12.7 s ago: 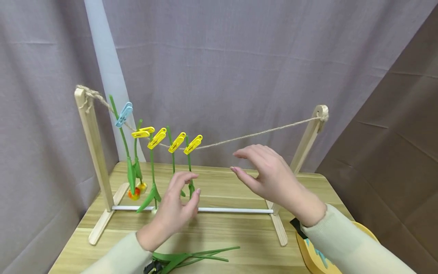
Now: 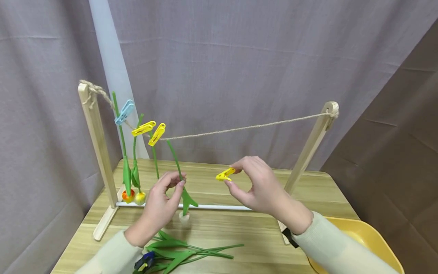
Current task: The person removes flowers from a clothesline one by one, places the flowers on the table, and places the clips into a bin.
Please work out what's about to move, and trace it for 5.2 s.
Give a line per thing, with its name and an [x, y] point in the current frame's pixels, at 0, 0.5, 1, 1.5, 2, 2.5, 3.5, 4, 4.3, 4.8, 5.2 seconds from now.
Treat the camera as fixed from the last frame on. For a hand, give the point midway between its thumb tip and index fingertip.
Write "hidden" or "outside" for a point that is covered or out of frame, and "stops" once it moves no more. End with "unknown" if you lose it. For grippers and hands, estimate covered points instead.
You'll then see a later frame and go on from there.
white tulip: [183, 183] [184, 181] [190, 184] [189, 194] [190, 219] [189, 237] [184, 244] [181, 248] stops
yellow clothespin: [226, 175] [249, 183] [264, 191] [276, 198] [298, 205] [310, 215] [331, 259] [331, 259] [331, 259] hidden hidden
left hand: [193, 179] [193, 176] [198, 183] [202, 194] [209, 218] [209, 237] [207, 242] [209, 236] [205, 210] [173, 171] [171, 160]
right hand: [237, 175] [257, 183] [269, 192] [281, 198] [301, 203] [312, 212] [325, 229] [312, 228] [293, 217] [252, 183] [217, 162]

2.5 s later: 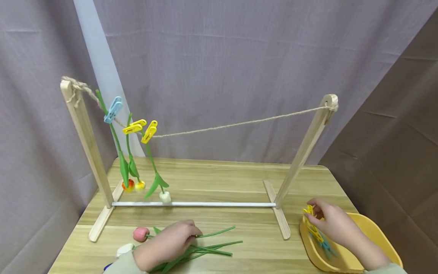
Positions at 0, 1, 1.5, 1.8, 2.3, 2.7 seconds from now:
white tulip: [183, 239] [179, 246] [175, 250] stops
yellow clothespin: [309, 212] [330, 256] [330, 256] [330, 256] hidden hidden
left hand: [207, 236] [204, 241] [206, 235] [202, 209] [167, 170] [164, 159]
right hand: [311, 209] [325, 226] [311, 225] [292, 214] [249, 181] [212, 160]

